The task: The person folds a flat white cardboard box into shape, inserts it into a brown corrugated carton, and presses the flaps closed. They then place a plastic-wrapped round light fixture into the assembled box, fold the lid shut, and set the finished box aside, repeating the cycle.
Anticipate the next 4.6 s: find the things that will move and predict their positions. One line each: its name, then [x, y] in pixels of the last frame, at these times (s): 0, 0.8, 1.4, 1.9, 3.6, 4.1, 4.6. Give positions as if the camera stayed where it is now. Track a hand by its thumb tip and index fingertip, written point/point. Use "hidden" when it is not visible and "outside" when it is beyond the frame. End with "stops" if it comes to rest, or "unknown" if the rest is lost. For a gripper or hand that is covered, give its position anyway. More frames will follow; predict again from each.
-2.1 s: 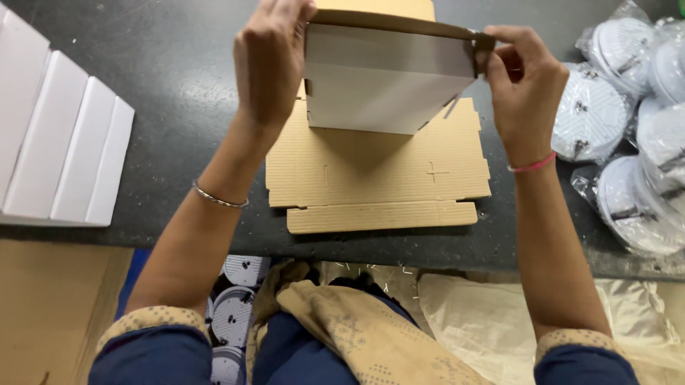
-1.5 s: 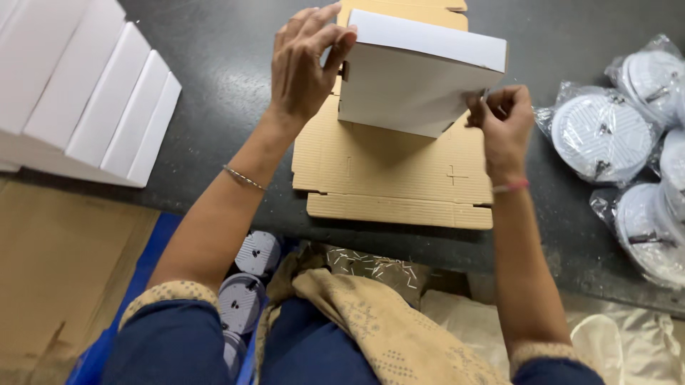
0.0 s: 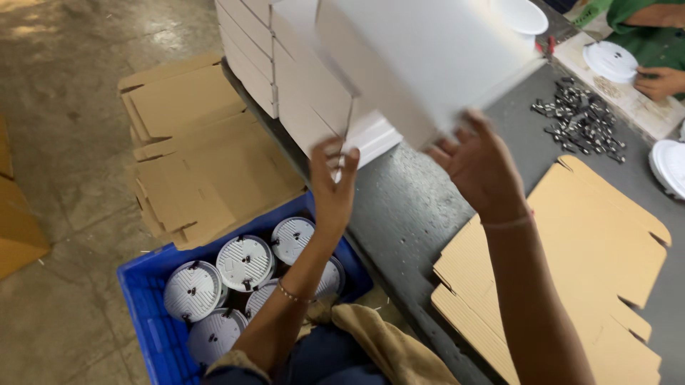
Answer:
white cardboard box: [428, 59] [371, 11] [358, 56] hidden hidden hidden hidden
white cardboard box with brown inside: [573, 278] [573, 278] [573, 278] [564, 317] [565, 326] [553, 324] [525, 307]
left hand: [361, 158]/[347, 146] [385, 78]/[336, 41] [370, 116]/[328, 86] [441, 272]/[439, 238] [497, 317]/[489, 281] [542, 300]/[517, 259] [521, 250]/[525, 228]
right hand: [488, 119]/[462, 105] [453, 44]/[462, 26] [428, 129]/[443, 111] [527, 374]/[561, 363] outside/[603, 373] [620, 348]/[593, 333] [579, 323]/[616, 322]

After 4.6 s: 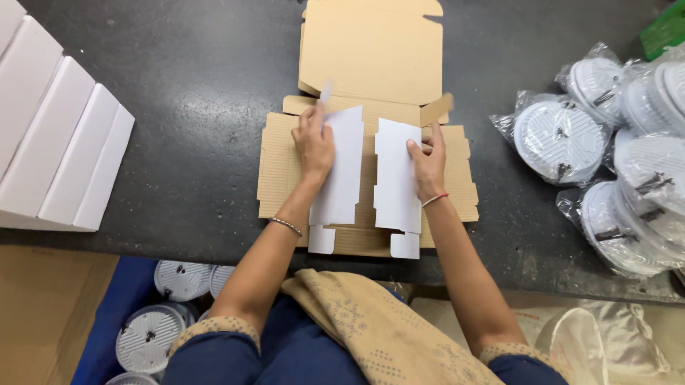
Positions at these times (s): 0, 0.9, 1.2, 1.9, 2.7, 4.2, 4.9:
white cardboard box with brown inside: [369, 166] [369, 169] [367, 167] [367, 171] [376, 165] [380, 152] [397, 150]
left hand: [331, 125]/[321, 102] [311, 85]/[325, 111] [255, 121]/[265, 114] [328, 237]/[325, 212] [304, 76]/[326, 92] [332, 162]/[302, 149] [386, 207]/[378, 198]
right hand: [409, 142]/[430, 119] [424, 108]/[416, 125] [478, 132]/[448, 138] [378, 280]/[377, 258] [395, 231]/[385, 226] [383, 224]/[374, 201] [395, 212]/[400, 203]

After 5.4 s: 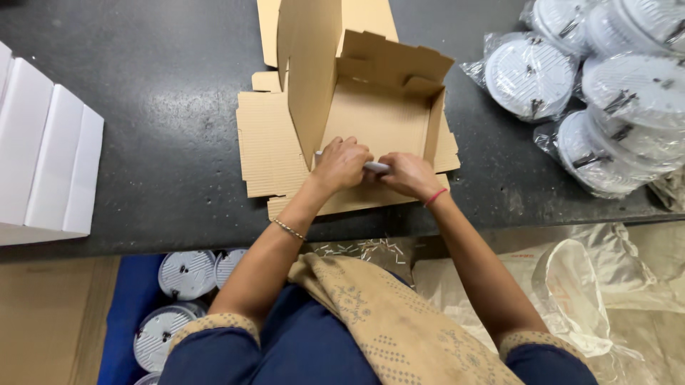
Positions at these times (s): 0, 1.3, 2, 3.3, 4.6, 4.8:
white cardboard box with brown inside: [377, 115] [352, 124] [352, 115] [351, 129] [359, 98] [358, 91]
plastic-wrapped round light fixture: [637, 91] [637, 91] [637, 91] [658, 95] [351, 135] [351, 135]
left hand: [365, 169]/[366, 165] [375, 190]/[344, 172] [350, 158]/[339, 136] [385, 192]/[375, 159] [275, 49]/[234, 12] [298, 2]/outside
right hand: [377, 179]/[378, 171] [416, 174]/[409, 162] [403, 146]/[384, 116] [581, 113]/[615, 88] [439, 58]/[462, 36] [445, 27]/[460, 12]

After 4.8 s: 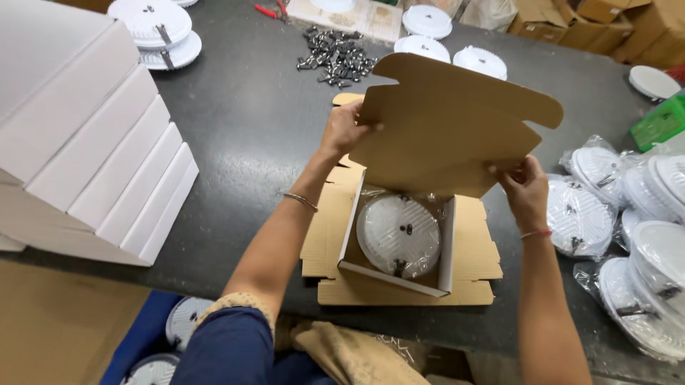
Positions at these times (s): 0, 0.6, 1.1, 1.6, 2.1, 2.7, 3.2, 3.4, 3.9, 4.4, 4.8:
white cardboard box with brown inside: [412, 198] [405, 227] [401, 233] [430, 209] [431, 180] [434, 177] [435, 179] [433, 183] [434, 185] [418, 235] [367, 227]
left hand: [379, 124]/[374, 101] [367, 203]/[368, 177] [347, 278]/[357, 233] [382, 204]/[359, 148] [385, 120]/[374, 124] [397, 106]/[385, 112] [387, 150]/[379, 145] [389, 156]/[374, 153] [387, 155]/[386, 141] [346, 257]/[349, 247] [280, 255]/[292, 249]
right hand: [497, 165]/[511, 157] [477, 242]/[477, 211] [434, 300]/[447, 249] [502, 228]/[508, 199] [530, 169]/[526, 165] [523, 171]/[526, 153] [510, 179]/[506, 183] [525, 189]/[519, 190] [473, 283]/[467, 277] [487, 234]/[451, 231] [435, 246]/[417, 224]

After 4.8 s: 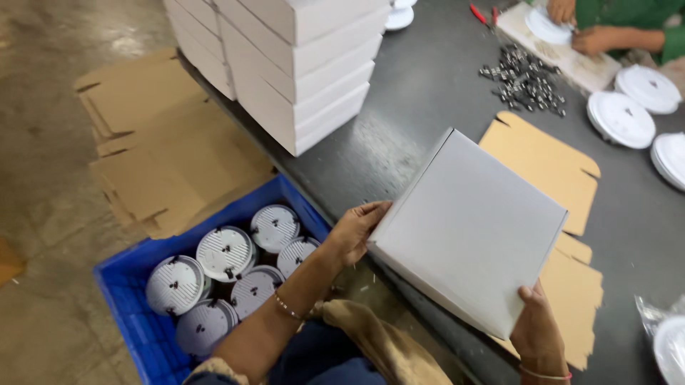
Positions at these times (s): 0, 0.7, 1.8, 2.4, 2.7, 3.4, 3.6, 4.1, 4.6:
white cardboard box with brown inside: [469, 230] outside hidden hidden hidden hidden hidden hidden hidden
white cardboard box with brown inside: [557, 251] [557, 251] [557, 251] [511, 258] [525, 262] [531, 275] [527, 273] [524, 269] [506, 260]
left hand: [384, 205]/[395, 208] [300, 149]/[307, 158] [332, 123]/[315, 96] [397, 231]/[401, 206] [398, 228]/[402, 204] [399, 221]/[399, 205] [407, 223]/[409, 203] [409, 234]/[414, 228] [459, 297]/[465, 263]
right hand: [525, 287]/[516, 260] outside [476, 123]/[493, 115] [526, 286]/[559, 287] [464, 226]/[503, 222] [521, 349]/[540, 349] [538, 367]/[581, 383] [562, 376]/[557, 362] [466, 292]/[487, 285]

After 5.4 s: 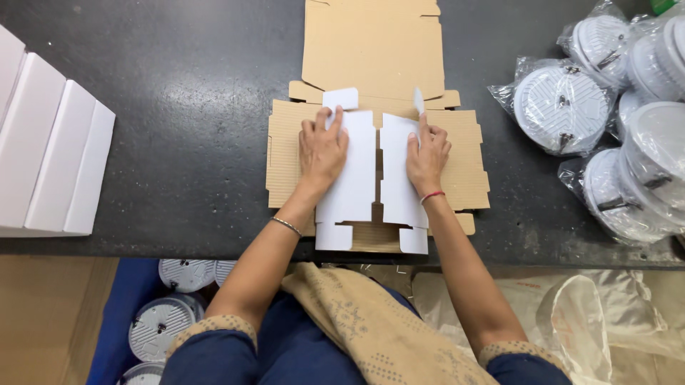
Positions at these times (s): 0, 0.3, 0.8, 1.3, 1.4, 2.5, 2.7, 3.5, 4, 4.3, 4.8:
white cardboard box with brown inside: [375, 160] [376, 163] [375, 165] [377, 168] [378, 165] [377, 161] [379, 160] [385, 157] [403, 138] [401, 138] [402, 146]
left hand: [344, 131]/[339, 109] [346, 109]/[344, 110] [296, 90]/[310, 99] [344, 262]/[345, 231] [328, 247]/[343, 217] [296, 86]/[327, 105] [301, 99]/[312, 106] [324, 134]/[305, 111] [390, 224]/[379, 200] [388, 193]/[380, 182] [354, 170]/[356, 169]
right hand: [410, 136]/[423, 114] [408, 117]/[414, 117] [465, 111]/[436, 119] [411, 264]/[414, 252] [406, 265]/[408, 253] [392, 226]/[378, 217] [389, 237]/[348, 210] [361, 235]/[364, 217] [419, 207]/[406, 189] [398, 200]/[401, 189] [375, 219]/[385, 198]

